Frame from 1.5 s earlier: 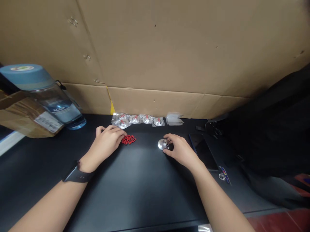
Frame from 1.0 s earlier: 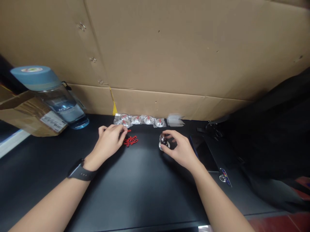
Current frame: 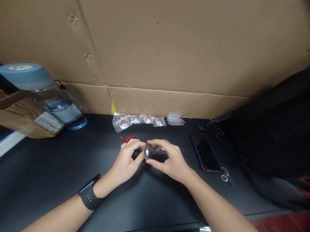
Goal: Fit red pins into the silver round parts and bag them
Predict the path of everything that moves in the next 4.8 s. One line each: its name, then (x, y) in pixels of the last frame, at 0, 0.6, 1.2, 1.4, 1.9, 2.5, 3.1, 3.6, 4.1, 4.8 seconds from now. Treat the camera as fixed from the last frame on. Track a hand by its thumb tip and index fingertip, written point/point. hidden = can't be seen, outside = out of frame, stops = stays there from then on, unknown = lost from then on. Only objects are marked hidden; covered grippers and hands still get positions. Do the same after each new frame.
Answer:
silver round part: (148, 151) (148, 151) (151, 162) (151, 162) (151, 162) (151, 162) (151, 162) (151, 162) (151, 162) (148, 164)
silver round part: hidden hidden hidden hidden (163, 145) (146, 152) (148, 153) (148, 154) (148, 153) (143, 148)
red pin: (146, 150) (146, 151) (149, 160) (149, 160) (149, 160) hidden hidden hidden hidden (151, 162)
red pin: hidden hidden hidden hidden (128, 134) (141, 149) (142, 152) (143, 154) (143, 151) (143, 147)
left hand: (148, 150)/(149, 152) (145, 150)/(146, 152) (138, 147)/(143, 145) (122, 138)/(127, 137) (128, 136)/(127, 137) (146, 151)/(148, 150) (149, 153)/(152, 152) (147, 155)/(147, 157) (145, 151)/(148, 147) (144, 147)/(145, 148)
right hand: (148, 162)/(149, 143) (152, 153)/(150, 156) (156, 155)/(154, 154) (163, 151)/(157, 145) (165, 150)/(161, 144) (146, 163)/(147, 146) (147, 164)/(150, 151) (146, 165)/(151, 156) (153, 153)/(152, 158) (150, 165)/(149, 163)

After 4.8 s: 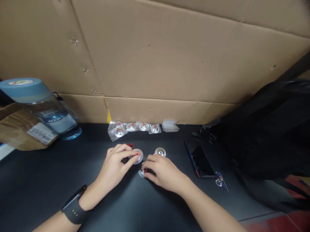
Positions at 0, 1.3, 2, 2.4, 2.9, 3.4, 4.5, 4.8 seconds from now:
silver round part: (143, 172) (146, 161) (145, 159) (151, 153) (176, 135) (172, 142) (151, 160) (153, 164)
silver round part: (138, 156) (145, 160) (144, 159) hidden hidden hidden hidden hidden
red pin: (146, 170) hidden hidden (148, 152) hidden hidden hidden hidden
small clear plastic bag: hidden hidden hidden hidden (170, 129) (167, 134) (140, 143) (143, 149)
left hand: (139, 155)/(140, 156) (144, 159)/(142, 164) (143, 158)/(141, 163) (136, 150)/(139, 158) (139, 155)/(142, 165) (139, 154)/(140, 164) (136, 164)/(145, 157) (135, 166)/(145, 165)
right hand: (145, 174)/(144, 171) (147, 159)/(142, 153) (144, 164)/(141, 152) (152, 155)/(149, 148) (176, 143)/(169, 132) (172, 149)/(164, 142) (153, 164)/(145, 155) (148, 169)/(150, 164)

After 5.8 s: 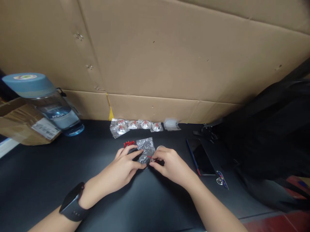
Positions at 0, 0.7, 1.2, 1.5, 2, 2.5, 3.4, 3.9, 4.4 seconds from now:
silver round part: (152, 160) (149, 160) (149, 158) (148, 156) (147, 152) (150, 152) (149, 148) (146, 155) (146, 153)
red pin: hidden (150, 155) (149, 155) (149, 154) (148, 150) (149, 149) (150, 148) hidden hidden
small clear plastic bag: (145, 150) (145, 150) (144, 151) (145, 151) (145, 152) (147, 154) (150, 157) (146, 154) (146, 153)
left hand: (136, 165)/(148, 168) (137, 167)/(149, 169) (138, 167)/(148, 170) (138, 168)/(148, 170) (137, 166)/(148, 169) (137, 169)/(149, 172) (140, 158)/(142, 157) (139, 153)/(137, 156) (140, 156)/(144, 151)
right hand: (151, 163)/(152, 163) (152, 161)/(153, 163) (153, 164)/(148, 163) (152, 160)/(152, 160) (153, 157)/(153, 154) (151, 155)/(152, 151) (158, 157)/(157, 157) (156, 155)/(153, 155) (153, 155)/(148, 152)

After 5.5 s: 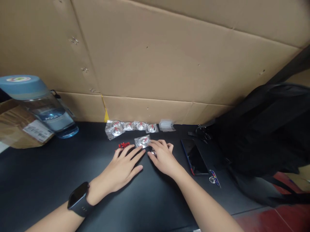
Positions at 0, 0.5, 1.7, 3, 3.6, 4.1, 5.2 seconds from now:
silver round part: hidden (156, 153) (144, 151) (137, 155) (137, 156) (140, 159) (138, 166)
red pin: hidden hidden (137, 152) (133, 156) (139, 157) (139, 158) (137, 161)
left hand: (141, 167)/(146, 152) (140, 152)/(143, 142) (135, 153)/(134, 152) (135, 156)/(138, 156) (133, 155)/(136, 155) (139, 161)/(140, 162) (125, 146)/(128, 143)
right hand: (149, 152)/(147, 146) (155, 157)/(153, 148) (145, 160)/(143, 147) (136, 165)/(139, 153) (141, 158)/(140, 161) (144, 158)/(143, 158) (156, 159)/(153, 154)

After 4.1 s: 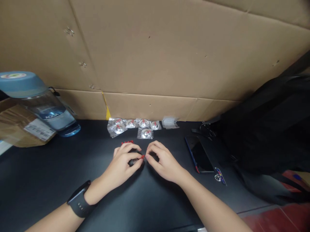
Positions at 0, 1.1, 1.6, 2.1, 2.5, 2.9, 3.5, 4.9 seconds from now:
silver round part: (145, 158) (142, 165) stops
silver round part: hidden (159, 153) (159, 154) (158, 160) (145, 153) (142, 157) (140, 159) (144, 160)
red pin: hidden hidden (131, 144) (135, 148) (139, 152) (137, 154) (136, 157) (139, 160)
left hand: (143, 159)/(144, 161) (128, 144)/(131, 141) (129, 144)/(129, 145) (134, 149)/(133, 150) (140, 153)/(141, 154) (141, 153)/(143, 156) (137, 156)/(141, 158) (141, 158)/(142, 160)
right hand: (148, 156)/(147, 156) (160, 157)/(157, 152) (160, 158)/(153, 151) (163, 166)/(153, 163) (147, 163)/(144, 149) (142, 169)/(140, 152) (140, 171)/(140, 153) (144, 161)/(145, 161)

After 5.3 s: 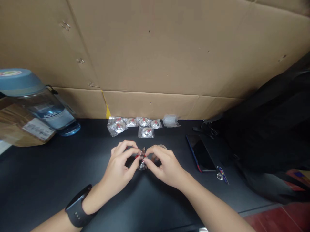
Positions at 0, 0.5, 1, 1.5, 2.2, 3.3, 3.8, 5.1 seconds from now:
red pin: (141, 157) (142, 157) (144, 158) (146, 157) (146, 155) (142, 147) stops
left hand: (139, 155)/(141, 156) (139, 156)/(142, 157) (141, 157)/(143, 159) (142, 154)/(144, 159) (144, 159)/(145, 148) (130, 148)/(134, 144) (129, 145)/(132, 139) (129, 152)/(144, 148)
right hand: (146, 160)/(145, 158) (148, 159)/(147, 159) (148, 160)/(148, 162) (149, 159)/(149, 162) (151, 157)/(149, 159) (161, 154)/(158, 148) (147, 169)/(139, 164) (150, 158)/(147, 157)

